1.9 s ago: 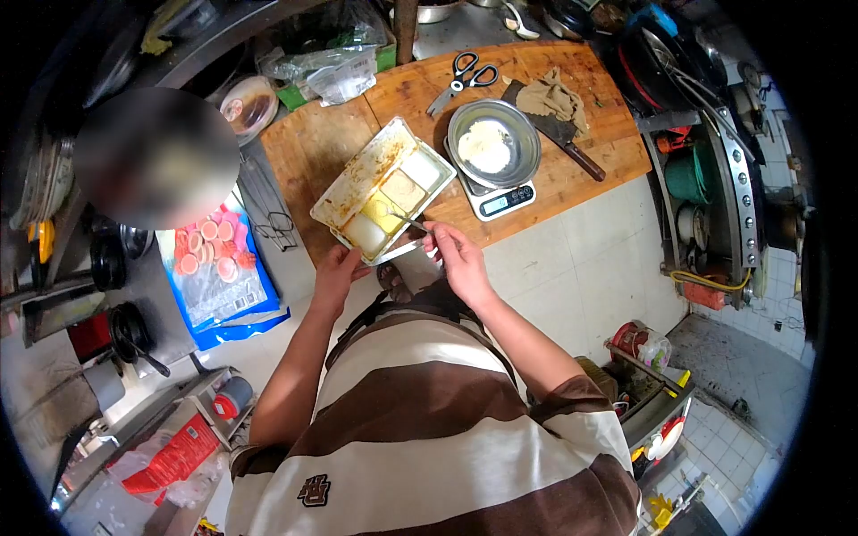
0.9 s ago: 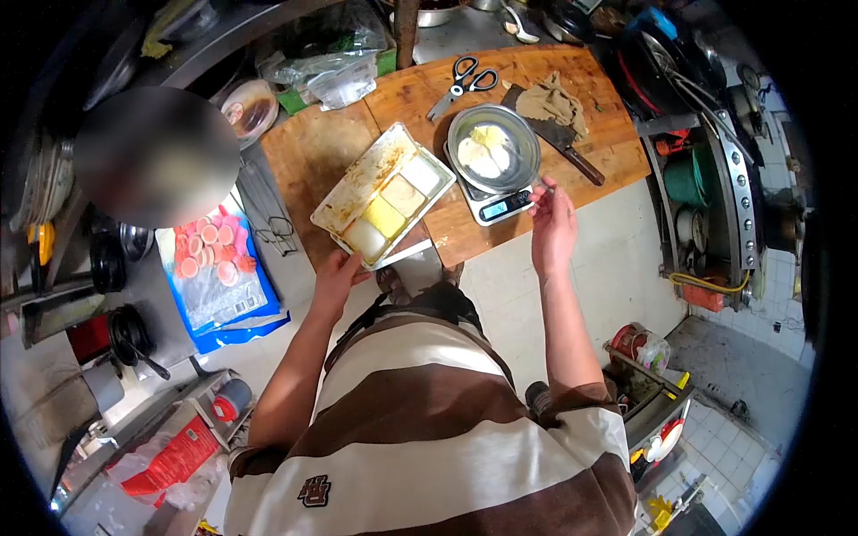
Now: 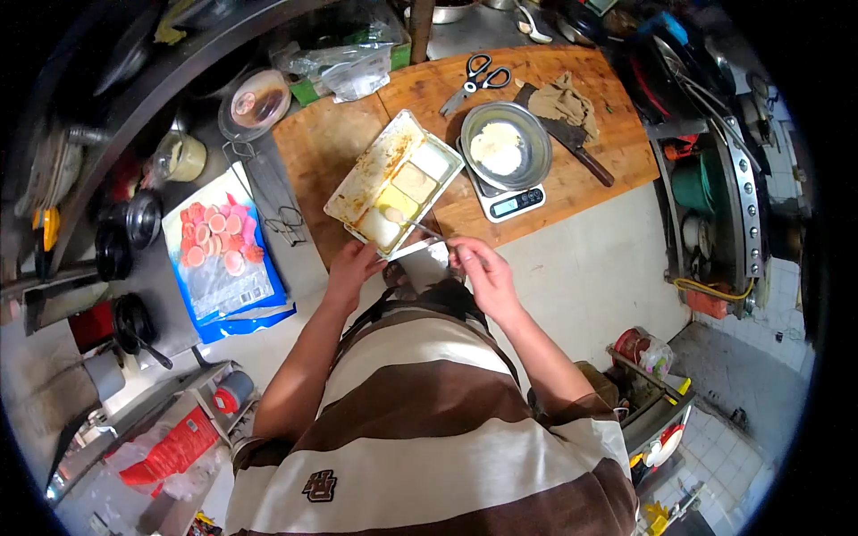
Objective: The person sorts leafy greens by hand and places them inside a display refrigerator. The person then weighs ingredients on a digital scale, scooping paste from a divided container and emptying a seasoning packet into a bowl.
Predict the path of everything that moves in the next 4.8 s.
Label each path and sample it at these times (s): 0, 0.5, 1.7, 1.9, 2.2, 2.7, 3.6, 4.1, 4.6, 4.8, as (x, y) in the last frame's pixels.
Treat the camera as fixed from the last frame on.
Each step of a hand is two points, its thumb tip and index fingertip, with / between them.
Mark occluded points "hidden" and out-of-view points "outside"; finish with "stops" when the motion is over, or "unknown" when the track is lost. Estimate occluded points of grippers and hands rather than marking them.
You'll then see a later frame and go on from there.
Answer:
metal spoon: (418, 228) (421, 224) (417, 231) (421, 230) (418, 229) (450, 221) (508, 197) (412, 235) (421, 231) (422, 230)
right hand: (463, 253)/(453, 245) (461, 254)/(451, 245) (450, 231)/(434, 233) (456, 231)/(439, 232) (464, 232)/(445, 233) (507, 234)/(487, 230) (525, 225)/(514, 214) (432, 268)/(427, 252) (448, 243)/(436, 237) (449, 245)/(438, 239)

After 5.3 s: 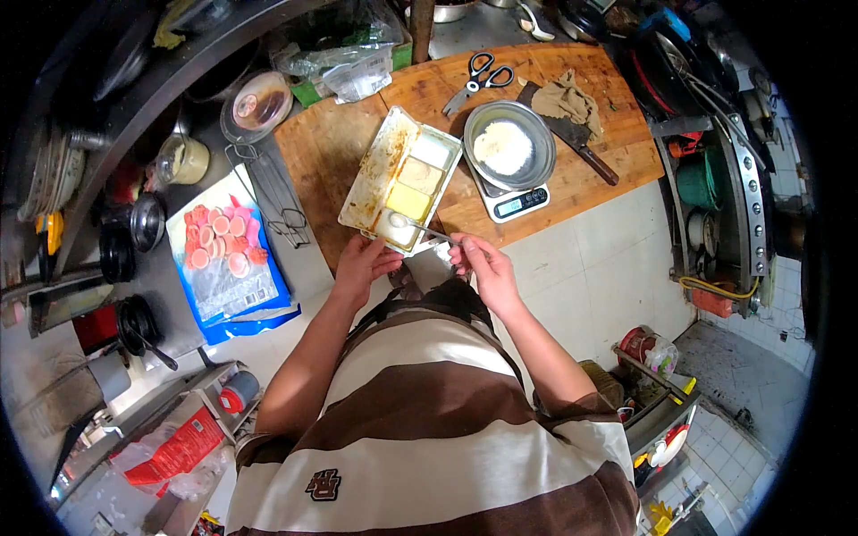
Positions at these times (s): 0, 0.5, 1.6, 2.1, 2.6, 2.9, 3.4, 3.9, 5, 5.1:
metal spoon: (424, 229) (541, 174) (418, 217) stops
steel bowl with yellow and white seasonings: (509, 146) (509, 146) (509, 146) (509, 146) (509, 146) (509, 146) (509, 147) (614, 130) (633, 150) (633, 150)
shiny steel bowl: (147, 222) (147, 222) (147, 222) (147, 222) (148, 223) (136, 238) (296, 180) (512, 127) (508, 148) (508, 148)
left hand: (380, 237)/(383, 237) (379, 236)/(382, 236) (319, 250)/(324, 252) (171, 236)/(178, 240) (155, 240)/(160, 233) (147, 257)/(152, 248) (302, 261)/(289, 245) (497, 190)/(496, 187) (419, 265)/(421, 268) (381, 271)/(385, 272)
right hand: (468, 243)/(453, 240) (570, 209)/(557, 194) (432, 254)/(434, 224) (498, 275)/(496, 265) (546, 272)/(542, 268) (559, 227)/(550, 227) (540, 172)/(534, 182) (635, 164)/(626, 165) (534, 246)/(525, 228) (503, 256)/(493, 221)

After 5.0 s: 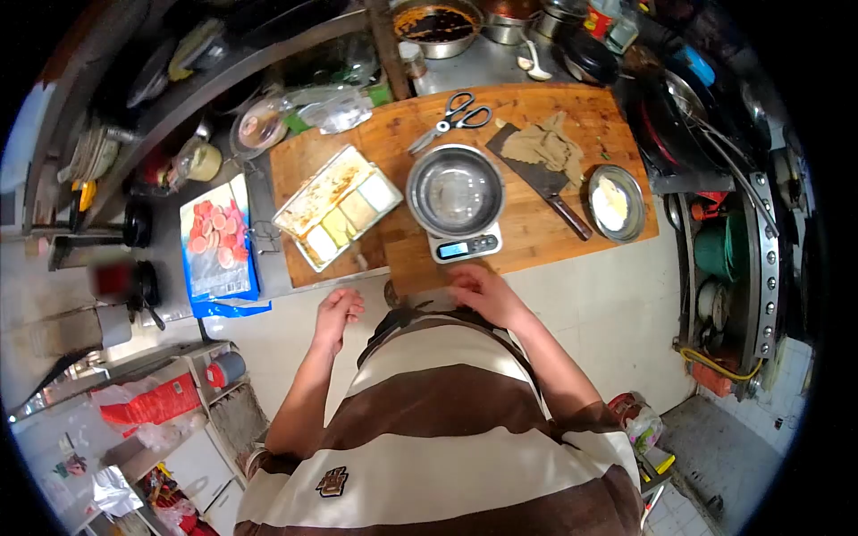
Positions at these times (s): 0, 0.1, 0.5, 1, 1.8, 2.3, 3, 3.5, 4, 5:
printed plastic seasoning packet: (338, 111) (338, 111) (338, 111) (339, 109) (536, 206) (530, 172) (571, 191) (543, 181) (527, 171) (521, 167)
left hand: (352, 289)/(357, 292) (321, 288)/(327, 289) (281, 217)/(278, 213) (320, 106)/(323, 101) (411, 273)/(413, 250) (346, 358)/(349, 359) (488, 281)/(489, 244) (480, 289)/(480, 253) (357, 347)/(355, 344) (379, 330)/(380, 329)
right hand: (455, 291)/(455, 272) (418, 295)/(422, 261) (371, 290)/(381, 258) (442, 312)/(449, 296) (547, 232)/(543, 218) (540, 190)/(545, 181) (584, 212)/(577, 203) (559, 202)/(558, 194) (530, 191)/(536, 181) (530, 187)/(536, 180)

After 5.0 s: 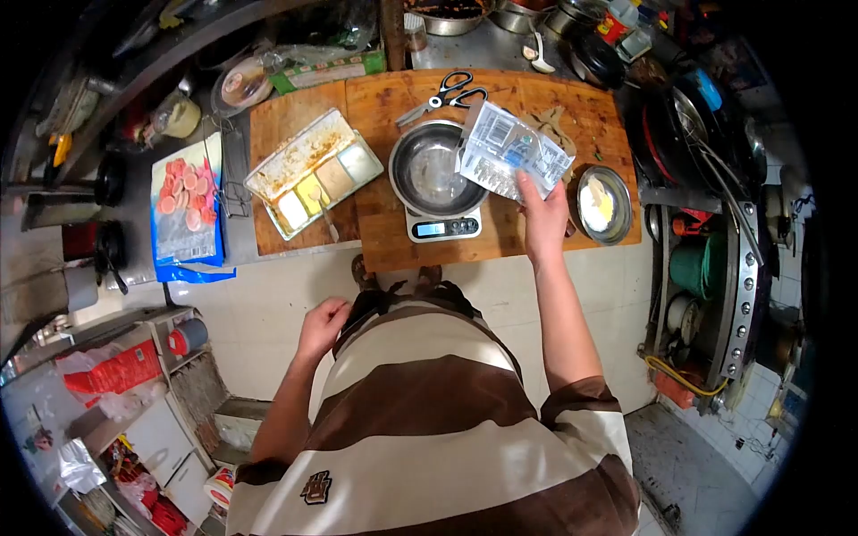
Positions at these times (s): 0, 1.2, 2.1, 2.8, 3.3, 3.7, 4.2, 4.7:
printed plastic seasoning packet: (513, 154) (485, 159) (481, 156) (485, 155) (484, 156) (475, 160) (508, 160) (504, 172)
left hand: (346, 307)/(346, 306) (417, 156)/(413, 154) (415, 152)/(411, 150) (416, 152)/(408, 151) (414, 154)/(406, 153) (413, 153)/(406, 151) (469, 202)/(471, 211) (476, 189)/(486, 194)
right hand: (522, 175)/(528, 169) (506, 176)/(517, 164) (506, 175)/(521, 161) (503, 178)/(521, 164) (503, 177)/(520, 164) (502, 176)/(518, 164) (526, 179)/(523, 175) (508, 197)/(514, 188)

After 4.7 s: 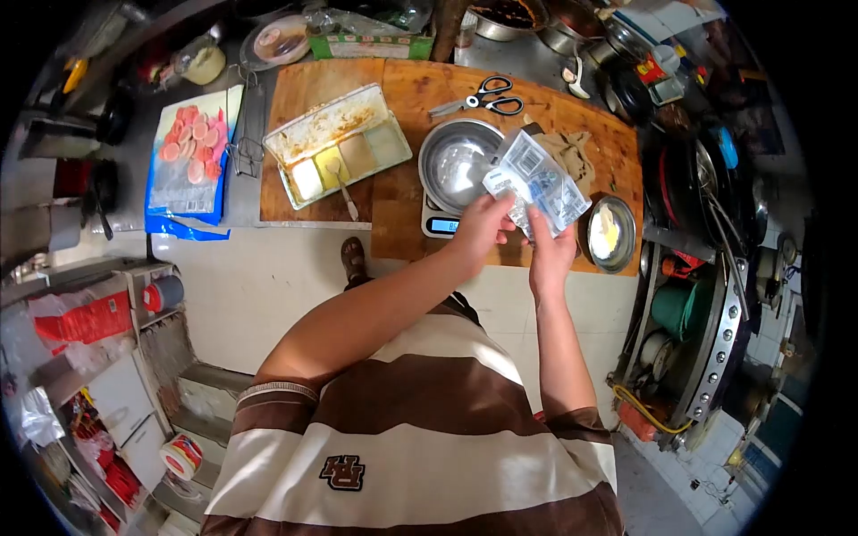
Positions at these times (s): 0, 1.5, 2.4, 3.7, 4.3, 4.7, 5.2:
printed plastic seasoning packet: (536, 185) (537, 199) (442, 161) (358, 109) (362, 105) (353, 101) (365, 98)
left hand: (506, 196)/(512, 202) (248, 315)/(252, 316) (225, 295)/(228, 294) (227, 297)/(233, 300) stops
right hand: (536, 210)/(542, 202) (531, 221)/(547, 216) (436, 187)/(451, 182) (365, 125)/(402, 114) (380, 127)/(404, 99) (366, 120)/(390, 103) (385, 121)/(401, 93)

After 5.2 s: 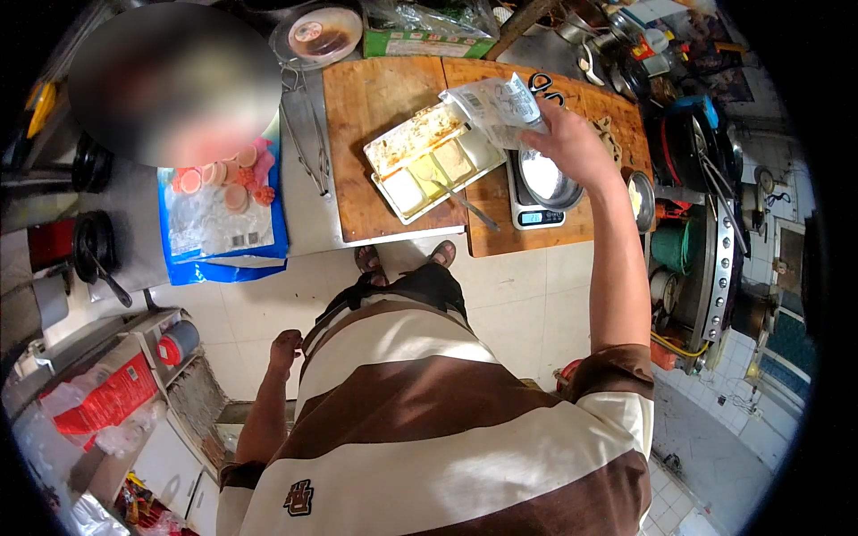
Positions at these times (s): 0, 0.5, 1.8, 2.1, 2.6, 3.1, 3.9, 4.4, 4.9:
printed plastic seasoning packet: (495, 110) (496, 113) (500, 150) (510, 142) (506, 144) (513, 163) (660, 232) (674, 355) (637, 400)
left hand: (298, 335)/(300, 334) (298, 335)/(301, 334) (295, 318)/(298, 316) (297, 320)/(299, 317) (300, 323)/(302, 320) (315, 330)/(316, 326) (414, 409)/(419, 410) (455, 398)/(452, 397) (558, 393)/(553, 392)
right hand: (527, 136)/(530, 108) (531, 138)/(533, 105) (523, 194)/(536, 176) (531, 186)/(543, 172) (533, 190)/(543, 175) (546, 190)/(557, 173) (661, 264)/(648, 260) (663, 370)/(658, 366) (631, 399)/(630, 400)

